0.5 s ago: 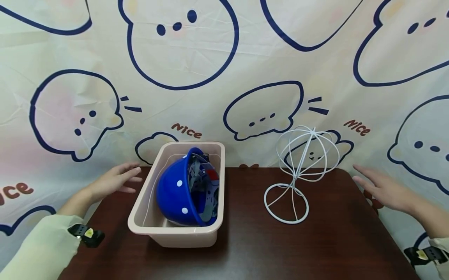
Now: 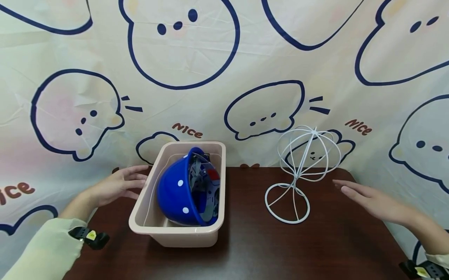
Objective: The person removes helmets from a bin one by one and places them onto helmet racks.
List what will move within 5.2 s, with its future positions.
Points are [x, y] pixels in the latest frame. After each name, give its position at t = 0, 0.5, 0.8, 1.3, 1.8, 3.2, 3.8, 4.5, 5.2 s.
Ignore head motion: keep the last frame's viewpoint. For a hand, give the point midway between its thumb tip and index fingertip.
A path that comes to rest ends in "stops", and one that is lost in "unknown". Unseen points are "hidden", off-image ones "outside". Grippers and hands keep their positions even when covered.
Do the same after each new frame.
blue hard hat: [187, 189] [187, 189] [187, 189] [187, 189] [187, 189] [185, 189] [184, 186] [190, 173] [194, 166]
right hand: [334, 184] [305, 195] [278, 196] [240, 189] [204, 179] [181, 183] [191, 171] [214, 154] [224, 154]

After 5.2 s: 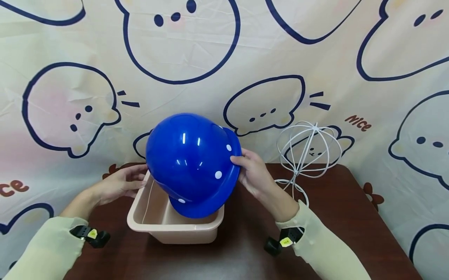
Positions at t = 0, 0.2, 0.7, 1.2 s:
blue hard hat: [193, 163] [195, 158] [208, 146] [232, 130]
right hand: [224, 151] [228, 148] [242, 144] [268, 136]

